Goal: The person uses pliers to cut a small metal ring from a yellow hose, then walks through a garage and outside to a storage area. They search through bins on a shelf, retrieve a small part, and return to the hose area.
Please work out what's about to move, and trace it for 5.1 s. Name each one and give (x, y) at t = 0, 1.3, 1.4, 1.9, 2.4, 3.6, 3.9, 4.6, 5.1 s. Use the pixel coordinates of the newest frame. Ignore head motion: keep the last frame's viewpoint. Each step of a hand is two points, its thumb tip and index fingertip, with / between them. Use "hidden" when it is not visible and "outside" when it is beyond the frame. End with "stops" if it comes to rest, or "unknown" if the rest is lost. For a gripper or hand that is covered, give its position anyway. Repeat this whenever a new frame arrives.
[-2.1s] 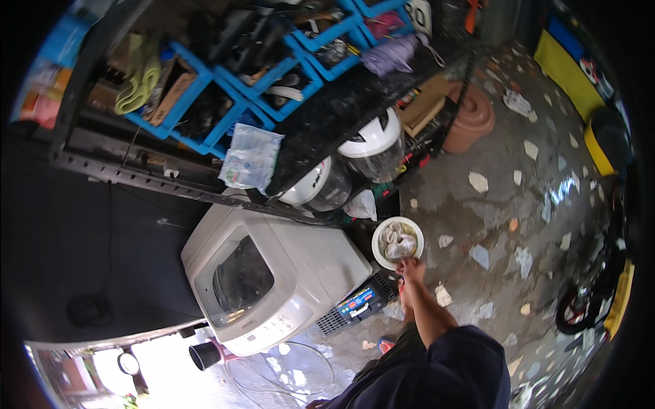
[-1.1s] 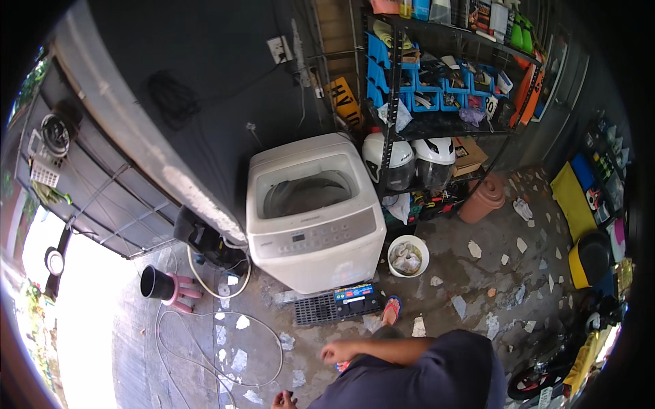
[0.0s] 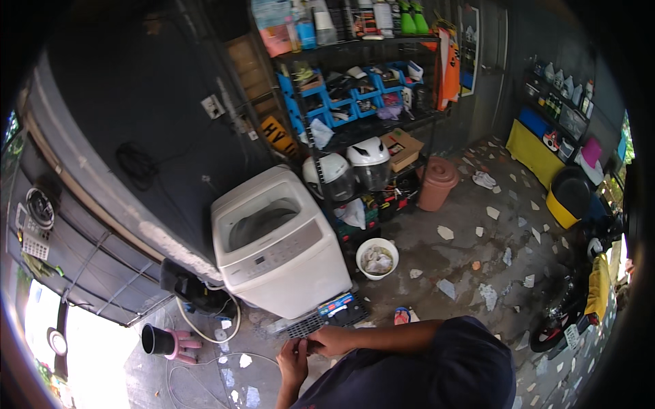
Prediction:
roll of black garbage bags: (422, 99) (422, 99) (422, 99) (422, 99) (422, 99) (435, 110) (442, 113) (451, 118) (451, 120)
small brass valve with red handle: (304, 346) (451, 214) (453, 204) (435, 163) (416, 153) (371, 125) stops
left hand: (303, 341)/(303, 345) (457, 205)/(456, 201) (456, 198)/(456, 194) (435, 155)/(435, 150) (417, 138)/(417, 140) (408, 117)/(407, 111) (426, 106)/(415, 95) (423, 106)/(419, 93) (423, 120)/(418, 111)
right hand: (310, 354)/(314, 348) (455, 214)/(450, 224) (456, 203)/(451, 214) (435, 162)/(435, 174) (419, 149)/(417, 153) (436, 112)/(433, 100) (443, 117)/(442, 104) (452, 123)/(451, 111) (452, 123)/(451, 111)

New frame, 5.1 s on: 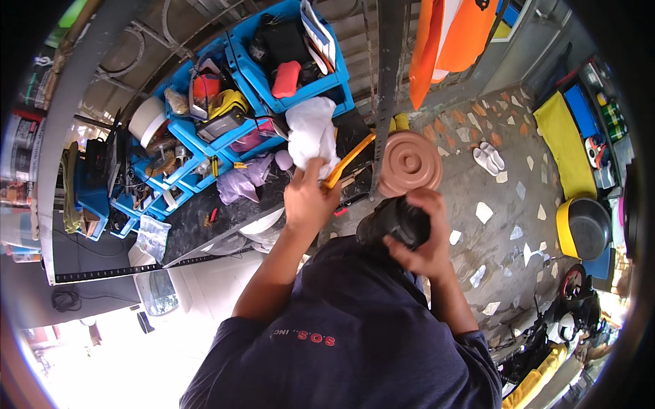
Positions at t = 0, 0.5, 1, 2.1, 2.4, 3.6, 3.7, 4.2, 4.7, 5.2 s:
roll of black garbage bags: (395, 225) (407, 219) (361, 256) (395, 229) (436, 185) (344, 114) (344, 114) (344, 114) (349, 111) (191, 251)
yellow plastic tools with white bag: (321, 145) (307, 195) (313, 223) (337, 163) (313, 164) (305, 181) (320, 188) (338, 212) (464, 195) (318, 127)
left hand: (335, 180)/(326, 160) (321, 234)/(312, 230) (327, 264)/(318, 255) (329, 184)/(335, 179) (302, 199)/(307, 187) (326, 227)/(306, 231) (333, 238)/(315, 239) (339, 258)/(338, 236) (371, 155)/(341, 118) (215, 255)/(168, 264)
right hand: (393, 238)/(409, 200) (409, 224)/(419, 192) (360, 272)/(345, 236) (394, 242)/(394, 193) (440, 187)/(446, 149) (384, 211)/(373, 175) (336, 245)/(335, 211) (330, 245)/(338, 208) (449, 223)/(466, 184) (326, 148)/(352, 111)

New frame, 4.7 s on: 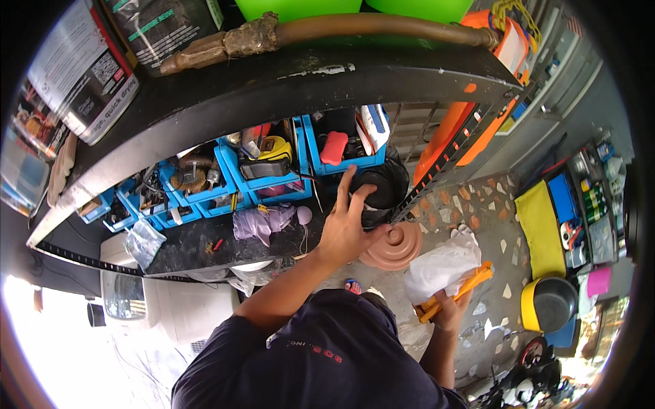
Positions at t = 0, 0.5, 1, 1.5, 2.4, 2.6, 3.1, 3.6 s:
roll of black garbage bags: (377, 192) (210, 278) (194, 276) (213, 257) (231, 251) (236, 246) (191, 254) (232, 243)
yellow plastic tools with white bag: (448, 274) (343, 196) (347, 207) (341, 195) (339, 180) (352, 180) stops
small blue comb-like strip: hidden hidden hidden hidden hidden hidden (333, 265) (351, 285)
left hand: (381, 231)/(368, 196) (231, 287)/(173, 281) (212, 285)/(166, 275) (232, 273)/(185, 257) (255, 267)/(204, 242) (245, 271)/(219, 252) (198, 275)/(178, 259) (233, 255)/(180, 225)
right hand: (433, 294)/(450, 265) (341, 214)/(371, 188) (351, 211)/(369, 190) (342, 204)/(364, 166) (338, 193)/(346, 172) (345, 260)/(348, 241) (323, 272)/(332, 267) (359, 295)/(361, 293)

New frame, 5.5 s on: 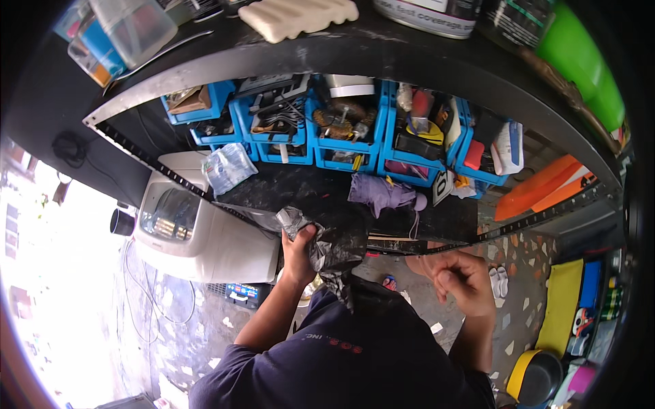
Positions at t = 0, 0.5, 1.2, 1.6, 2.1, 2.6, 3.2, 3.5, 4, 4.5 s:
roll of black garbage bags: (325, 243) (329, 260) (339, 302) (327, 282) (312, 290) (332, 280) (386, 225) (441, 218) (477, 215) (473, 199)
left hand: (310, 228)/(310, 215) (279, 249)/(302, 237) (314, 312)/(329, 271) (300, 296)/(328, 265) (284, 287)/(316, 275) (321, 301)/(318, 268) (377, 256)/(361, 224) (444, 248)/(450, 205) (479, 237)/(485, 199) (472, 217)/(492, 199)
right hand: (424, 281)/(420, 272) (361, 293)/(352, 253) (380, 311)/(378, 310) (416, 295)/(406, 260) (342, 301)/(332, 259) (358, 267)/(338, 274) (412, 252)/(406, 243) (463, 237)/(461, 223) (468, 253)/(477, 238) (461, 246)/(475, 228)

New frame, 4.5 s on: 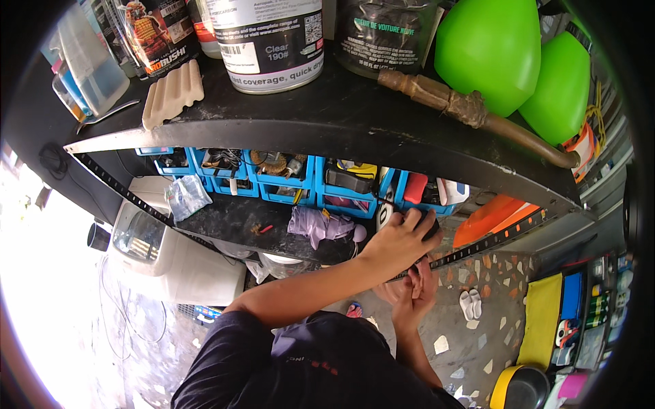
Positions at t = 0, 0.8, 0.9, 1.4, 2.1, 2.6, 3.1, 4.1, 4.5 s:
roll of black garbage bags: (425, 230) (407, 234) (409, 236) (425, 242) stops
yellow and black tape measure: (355, 172) (355, 172) (355, 172) hidden hidden (369, 147) (347, 173) hidden hidden
left hand: (417, 249)/(438, 230) (362, 200)/(364, 179) (345, 172)/(352, 149) (326, 147)/(334, 127) (318, 124)/(328, 104) (345, 147)/(359, 132) (360, 154)/(362, 143) (263, 245)/(255, 235) (270, 244)/(261, 234)
right hand: (408, 278)/(424, 260) (394, 251)/(434, 225) (393, 254)/(435, 231) (357, 204)/(366, 174) (403, 157)/(406, 144) (392, 145)/(397, 131) (370, 187)/(363, 170) (301, 182)/(310, 166) (284, 166)/(288, 133)

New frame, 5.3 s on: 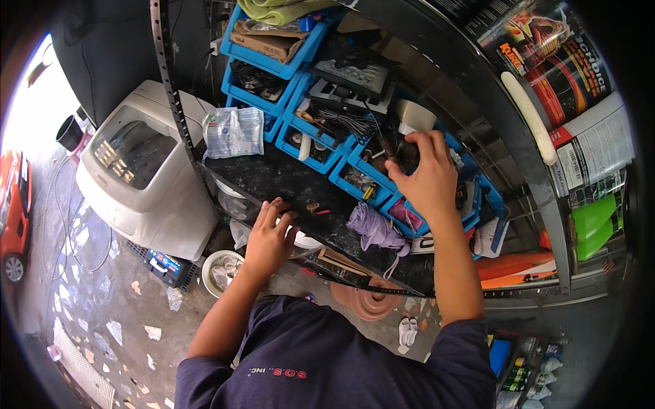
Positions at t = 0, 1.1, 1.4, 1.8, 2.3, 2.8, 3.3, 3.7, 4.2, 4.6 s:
rusty wire wheel brush: (393, 151) (414, 123) (390, 150) (387, 151) hidden hidden hidden hidden hidden hidden
stack of black and grey plastic panels: (353, 80) (353, 80) (353, 80) (353, 80) (340, 75) (341, 69) (341, 50) (336, 67) (329, 75) (337, 56)
left hand: (295, 228)/(295, 216) (291, 227)/(291, 214) (291, 227)/(291, 214) (297, 202)/(292, 184) (323, 102)/(317, 95) (328, 92)/(314, 87) (312, 121)/(310, 117) (332, 143)/(333, 131) (306, 113)/(300, 103) (334, 157)/(321, 127)
right hand: (394, 164)/(410, 142) (420, 136)/(433, 133) (402, 153)/(414, 149) (394, 171)/(404, 153) (362, 103)/(367, 92) (344, 104)/(346, 80) (342, 81)/(356, 41) (342, 92)/(353, 69) (331, 103)/(338, 83) (335, 83)/(350, 65)

